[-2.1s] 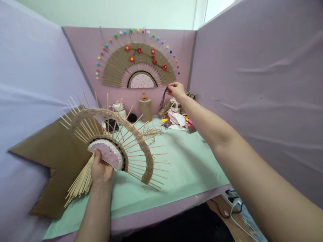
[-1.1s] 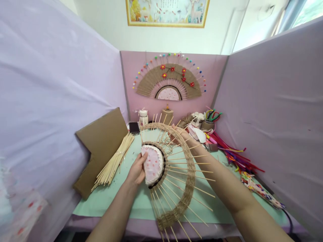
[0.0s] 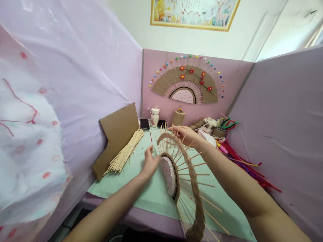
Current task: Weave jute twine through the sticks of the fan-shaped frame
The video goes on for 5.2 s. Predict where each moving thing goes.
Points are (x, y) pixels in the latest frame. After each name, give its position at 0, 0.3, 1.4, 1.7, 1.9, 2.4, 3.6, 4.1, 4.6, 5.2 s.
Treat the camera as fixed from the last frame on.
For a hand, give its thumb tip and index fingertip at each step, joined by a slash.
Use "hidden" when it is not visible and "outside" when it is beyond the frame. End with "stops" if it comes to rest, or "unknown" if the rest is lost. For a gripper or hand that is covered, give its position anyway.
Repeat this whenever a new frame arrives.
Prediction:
loose jute twine strand: (175, 141) (173, 145) (172, 147) (171, 148) (172, 148) (171, 147) (172, 147) (173, 147) (173, 143) (174, 148)
left hand: (160, 152)/(154, 146) (163, 128)/(164, 126) (158, 130)/(157, 130) (157, 132)/(156, 131) (158, 131)/(155, 131) (162, 133)/(155, 132) (158, 131)/(154, 125) (165, 135)/(165, 134) stops
right hand: (171, 127)/(169, 130) (171, 133)/(170, 132) (170, 135)/(173, 136) (171, 135)/(173, 137) (171, 133)/(174, 135) (168, 126)/(173, 128) (170, 140)/(170, 140) (177, 139)/(179, 140) (177, 125)/(181, 128) (183, 145)/(186, 147)

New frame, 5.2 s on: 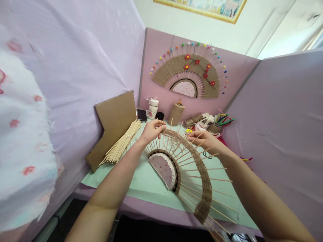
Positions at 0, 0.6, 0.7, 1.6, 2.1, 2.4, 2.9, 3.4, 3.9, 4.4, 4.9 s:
fan-shaped stick frame with woven jute band: (181, 165) (177, 162) (177, 162) (177, 163) (178, 163) (179, 164) (181, 149) stops
loose jute twine strand: (176, 141) (178, 144) (179, 144) (184, 145) (184, 152) (185, 153) (192, 149) (192, 146) (190, 150) (193, 161) (196, 161)
left hand: (166, 126)/(165, 126) (167, 124)/(167, 117) (170, 126)/(172, 123) (173, 130)/(173, 128) (175, 131)/(175, 121) (188, 142)/(187, 124) (186, 133)/(191, 121) (183, 129)/(184, 121) (184, 129)/(184, 121) (186, 128)/(181, 109) (186, 131)/(186, 114)
right hand: (187, 138)/(187, 140) (180, 140)/(175, 140) (180, 141)/(175, 140) (199, 135)/(199, 138) (189, 153)/(190, 158) (189, 154)/(188, 159) (203, 144)/(200, 145) (202, 128)/(201, 133) (200, 138)/(198, 141) (190, 145)/(188, 150) (191, 145)/(190, 150)

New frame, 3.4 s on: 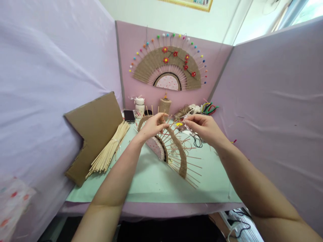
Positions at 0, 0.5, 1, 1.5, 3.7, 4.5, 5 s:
loose jute twine strand: (177, 141) (177, 145) (181, 154) (184, 154) hidden (189, 136) (192, 137)
left hand: (169, 125)/(169, 117) (169, 125)/(168, 116) (170, 124)/(163, 105) (171, 126)/(169, 110) (171, 133)/(167, 133) (176, 132)/(174, 133) (176, 132)/(174, 133)
right hand: (184, 122)/(184, 126) (184, 131)/(184, 134) (176, 140)/(176, 144) (178, 140)/(178, 144) unknown

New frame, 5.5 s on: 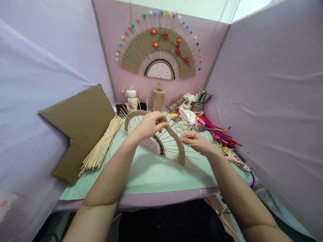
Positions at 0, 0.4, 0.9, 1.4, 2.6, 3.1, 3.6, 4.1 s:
fan-shaped stick frame with woven jute band: (161, 137) (162, 136) (159, 133) (160, 133) (155, 133) (163, 133) (158, 136) (157, 135)
loose jute twine strand: (184, 128) (184, 128) (186, 126) (187, 128) (184, 130) (181, 130) (190, 131) (189, 132)
left hand: (168, 124)/(166, 125) (161, 121)/(163, 114) (174, 137)/(185, 129) (172, 135)/(177, 136) (180, 139)/(177, 138) (172, 130)/(171, 132) (154, 136)/(155, 137) (158, 132)/(160, 130)
right hand: (181, 139)/(179, 141) (176, 143)/(170, 139) (176, 141)/(171, 140) (186, 145)/(183, 144) (181, 150)/(184, 157) (175, 146)/(172, 147) (157, 155)/(153, 157) (164, 145)/(161, 148)

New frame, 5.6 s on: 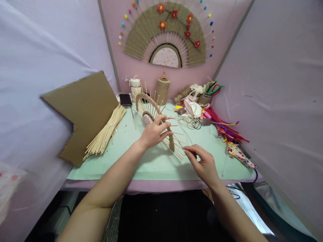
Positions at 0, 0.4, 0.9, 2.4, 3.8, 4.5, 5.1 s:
fan-shaped stick frame with woven jute band: (155, 120) (156, 118) (155, 118) (156, 120) (154, 118) (154, 118) (158, 113)
left hand: (172, 132)/(170, 126) (173, 131)/(172, 125) (174, 131)/(173, 125) (169, 129)/(168, 126) (169, 133)/(166, 121) (171, 132)/(167, 119) (178, 128)/(175, 120)
right hand: (187, 152)/(183, 151) (188, 158)/(181, 151) (178, 144)/(183, 150) (173, 139)/(175, 123) (180, 157)/(176, 155) (174, 145)/(174, 149) (176, 148)/(174, 145)

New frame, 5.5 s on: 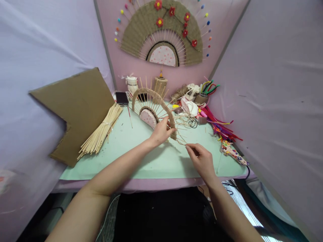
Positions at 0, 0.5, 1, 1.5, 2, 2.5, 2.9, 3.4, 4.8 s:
left hand: (175, 130)/(173, 122) (173, 132)/(172, 122) (170, 137)/(170, 127) (173, 146)/(168, 123) (173, 141)/(170, 129) (169, 145)/(170, 126) (169, 143)/(171, 125) (171, 146)/(169, 125) (176, 144)/(169, 124)
right hand: (188, 147)/(185, 148) (186, 141)/(185, 143) (174, 136)/(175, 138) (174, 137)/(175, 138) (175, 138)/(175, 140) (177, 139)/(177, 140) (182, 139)/(181, 142) (183, 139)/(183, 140) (179, 137)/(182, 139)

